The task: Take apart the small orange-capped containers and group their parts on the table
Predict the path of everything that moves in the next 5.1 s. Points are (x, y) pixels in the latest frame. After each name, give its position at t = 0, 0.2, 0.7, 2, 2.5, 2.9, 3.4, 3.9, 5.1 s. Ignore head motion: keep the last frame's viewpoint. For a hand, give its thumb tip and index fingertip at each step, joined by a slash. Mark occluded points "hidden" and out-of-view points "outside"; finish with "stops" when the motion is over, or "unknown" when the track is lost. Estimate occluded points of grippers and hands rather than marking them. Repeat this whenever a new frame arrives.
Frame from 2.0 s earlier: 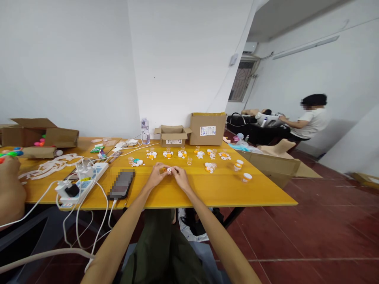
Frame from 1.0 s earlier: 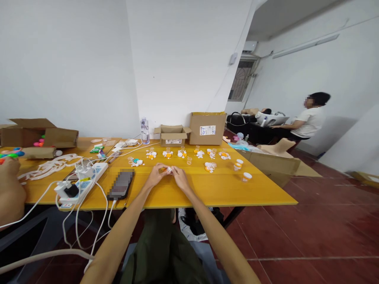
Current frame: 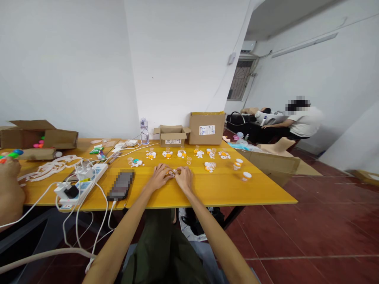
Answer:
right hand: (177, 172)/(175, 171) (176, 173)/(172, 169) (170, 174)/(165, 174) (186, 168)/(181, 167) (183, 167)/(180, 167) (185, 167)/(181, 167) (169, 176)/(164, 174) (170, 175)/(167, 176) (173, 171)/(170, 173)

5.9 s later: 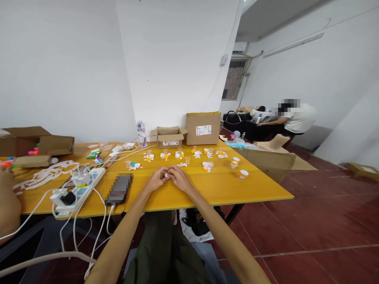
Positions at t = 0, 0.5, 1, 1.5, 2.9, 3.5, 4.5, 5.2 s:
right hand: (169, 175)/(165, 176) (169, 175)/(167, 178) (169, 175)/(168, 178) (170, 175)/(168, 177) (175, 172)/(173, 173) (175, 171)/(173, 173) (168, 174)/(167, 177) (168, 175)/(167, 178)

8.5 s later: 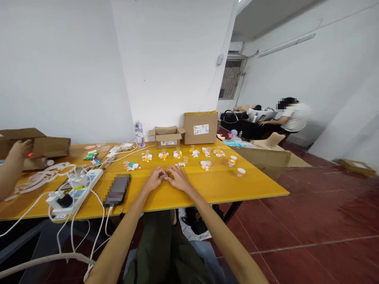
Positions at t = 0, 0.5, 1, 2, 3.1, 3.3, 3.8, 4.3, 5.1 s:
white round plastic insert: (165, 176) hidden hidden (166, 177) (172, 167) (172, 166) (167, 167) (158, 169) (160, 171)
left hand: (164, 175)/(165, 178) (165, 176)/(166, 178) (165, 176)/(165, 178) (166, 175)/(165, 178) (163, 175)/(165, 176) (163, 175)/(166, 177) (163, 169)/(165, 170) (159, 168)/(159, 168) (160, 173)/(161, 169)
right hand: (164, 178)/(164, 176) (163, 179)/(163, 177) (163, 179)/(163, 177) (163, 179)/(163, 177) (171, 168)/(169, 166) (171, 168)/(169, 165) (167, 169)/(166, 169) (162, 176)/(163, 177) (168, 174)/(165, 174)

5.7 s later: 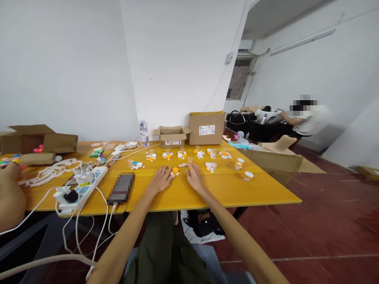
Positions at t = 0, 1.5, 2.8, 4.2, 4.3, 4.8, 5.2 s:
small clear container with orange and white cap: (248, 176) (248, 176) (197, 178) (182, 182) (183, 181) (174, 173) (169, 174)
left hand: (172, 176)/(172, 169) (188, 168)/(188, 159) (183, 161)/(186, 157) (185, 170)/(189, 163) (185, 170)/(189, 162) (177, 173)/(178, 171) (170, 171)/(171, 170)
right hand: (188, 172)/(182, 167) (190, 160)/(187, 159) (196, 185)/(191, 175) (178, 189)/(177, 183) (178, 188)/(178, 182) (172, 177)/(170, 175) (166, 177)/(168, 176)

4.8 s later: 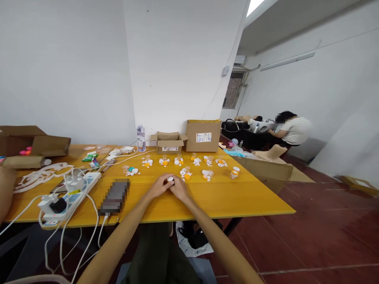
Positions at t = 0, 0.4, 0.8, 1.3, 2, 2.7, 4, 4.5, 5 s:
left hand: (173, 181)/(175, 178) (167, 179)/(168, 178) (166, 176)/(165, 183) (165, 175)/(161, 182) (164, 174)/(160, 182) (164, 175)/(161, 183) (163, 174)/(162, 182) (164, 173)/(162, 182) (158, 169)/(158, 178)

